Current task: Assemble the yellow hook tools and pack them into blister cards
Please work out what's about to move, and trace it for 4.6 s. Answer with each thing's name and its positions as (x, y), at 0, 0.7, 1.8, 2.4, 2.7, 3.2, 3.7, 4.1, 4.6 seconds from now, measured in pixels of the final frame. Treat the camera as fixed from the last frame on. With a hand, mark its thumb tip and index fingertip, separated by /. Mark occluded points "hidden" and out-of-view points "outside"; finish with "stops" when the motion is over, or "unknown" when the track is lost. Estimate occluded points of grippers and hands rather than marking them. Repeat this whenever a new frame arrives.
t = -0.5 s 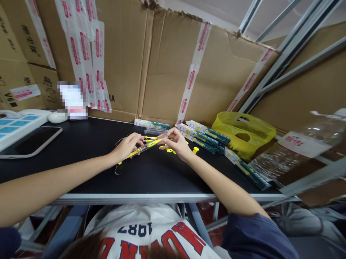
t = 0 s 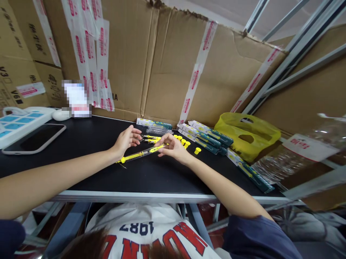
yellow hook tool with clear barrel: (143, 153) (143, 154) (154, 142) (156, 143) (156, 143) (155, 142) (159, 141) (160, 143) (157, 146)
left hand: (133, 126)/(140, 133) (132, 149)/(124, 148) (137, 144)/(133, 146) (138, 144)/(134, 147) (139, 142)/(136, 145) (141, 140)/(136, 142) (144, 144)/(140, 146) (145, 150)/(141, 150) (147, 150)/(146, 146)
right hand: (159, 151)/(163, 142) (155, 157)/(152, 153) (163, 147)/(161, 144) (163, 146)/(161, 143) (163, 147)/(161, 144) (163, 147)/(161, 143) (168, 144)/(166, 138) (169, 144)/(170, 139) (166, 146)/(170, 140)

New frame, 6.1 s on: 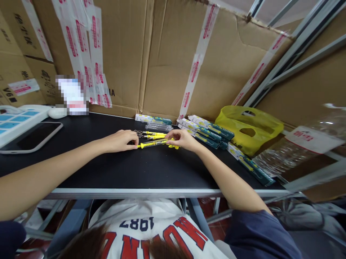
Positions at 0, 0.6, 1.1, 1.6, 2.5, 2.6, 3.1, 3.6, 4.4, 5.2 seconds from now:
yellow hook tool with clear barrel: (156, 143) (154, 142) (155, 142) (156, 137) (153, 137) (153, 137) (150, 138) (150, 133) (148, 129) (148, 130)
left hand: (140, 147)/(136, 148) (144, 143)/(139, 142) (138, 149)/(137, 148) (142, 143)/(140, 144) (142, 135)/(139, 146) (144, 136)/(139, 146) (143, 134)/(138, 143) (139, 124)/(134, 133) (133, 121)/(128, 128) (133, 123)/(129, 129)
right hand: (166, 143)/(166, 140) (168, 139)/(167, 136) (168, 138)/(168, 135) (170, 136)/(170, 133) (167, 140)/(167, 136) (166, 140)/(166, 137) (161, 142)/(162, 140) (162, 137)/(161, 132) (173, 140)/(172, 140) (169, 136)/(170, 136)

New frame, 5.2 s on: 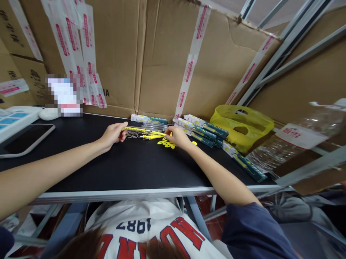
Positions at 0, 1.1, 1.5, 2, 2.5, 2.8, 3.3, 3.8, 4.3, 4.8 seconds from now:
yellow plastic end cap: (194, 143) (194, 143) (194, 143) (194, 143) (194, 143) (194, 143) (193, 144) (172, 130) (171, 129) (169, 129)
right hand: (165, 136)/(166, 136) (164, 136)/(168, 131) (162, 137)/(168, 130) (163, 135)/(167, 130) (183, 130)/(180, 129) (182, 137)/(184, 134) (194, 147)/(196, 144) (174, 135)/(175, 128) (173, 134)/(174, 127) (169, 134)/(173, 127)

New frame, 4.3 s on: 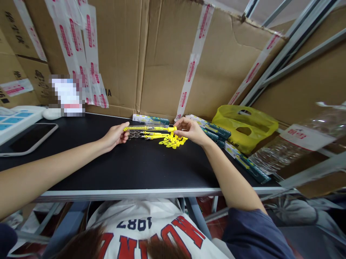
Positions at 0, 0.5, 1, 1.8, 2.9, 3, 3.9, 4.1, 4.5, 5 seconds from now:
yellow plastic end cap: (172, 129) (170, 129) (168, 129) (166, 132) (166, 131) (165, 132) (166, 130) (166, 131) (168, 127) (172, 125)
left hand: (131, 124)/(127, 131) (131, 124)/(126, 131) (132, 124)/(127, 131) (133, 125)/(127, 132) (132, 124)/(127, 131) (132, 124)/(127, 131) (131, 123)/(127, 131) (132, 123)/(127, 130) (134, 126)/(128, 136) (139, 135)/(134, 138)
right hand: (174, 134)/(176, 127) (171, 134)/(174, 127) (168, 134)/(172, 128) (168, 131)/(168, 131) (168, 133)/(170, 130) (167, 133)/(170, 131) (168, 135)/(172, 129) (166, 136)/(170, 130) (168, 132)/(171, 126) (170, 129)/(174, 124)

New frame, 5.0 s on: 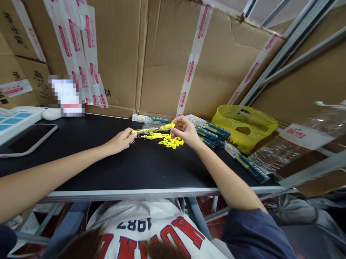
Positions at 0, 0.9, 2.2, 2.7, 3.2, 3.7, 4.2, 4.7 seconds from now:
yellow plastic end cap: (171, 125) (168, 125) (178, 124) (172, 128) (172, 129) stops
right hand: (169, 129)/(174, 124) (169, 132)/(170, 122) (178, 127)/(180, 124) (172, 131)/(175, 127) (171, 132)/(175, 129) (172, 130)/(175, 132) (172, 129)/(174, 134) (172, 131)/(175, 136)

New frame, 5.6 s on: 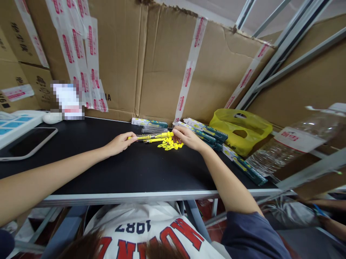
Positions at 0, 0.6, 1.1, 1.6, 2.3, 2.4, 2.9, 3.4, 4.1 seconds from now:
right hand: (172, 130)/(176, 140) (171, 133)/(173, 136) (171, 133)/(174, 134) (171, 132)/(174, 138) (171, 132)/(174, 137) (172, 131)/(175, 139) (172, 132)/(173, 136) (171, 133)/(174, 138) (169, 136)/(168, 132)

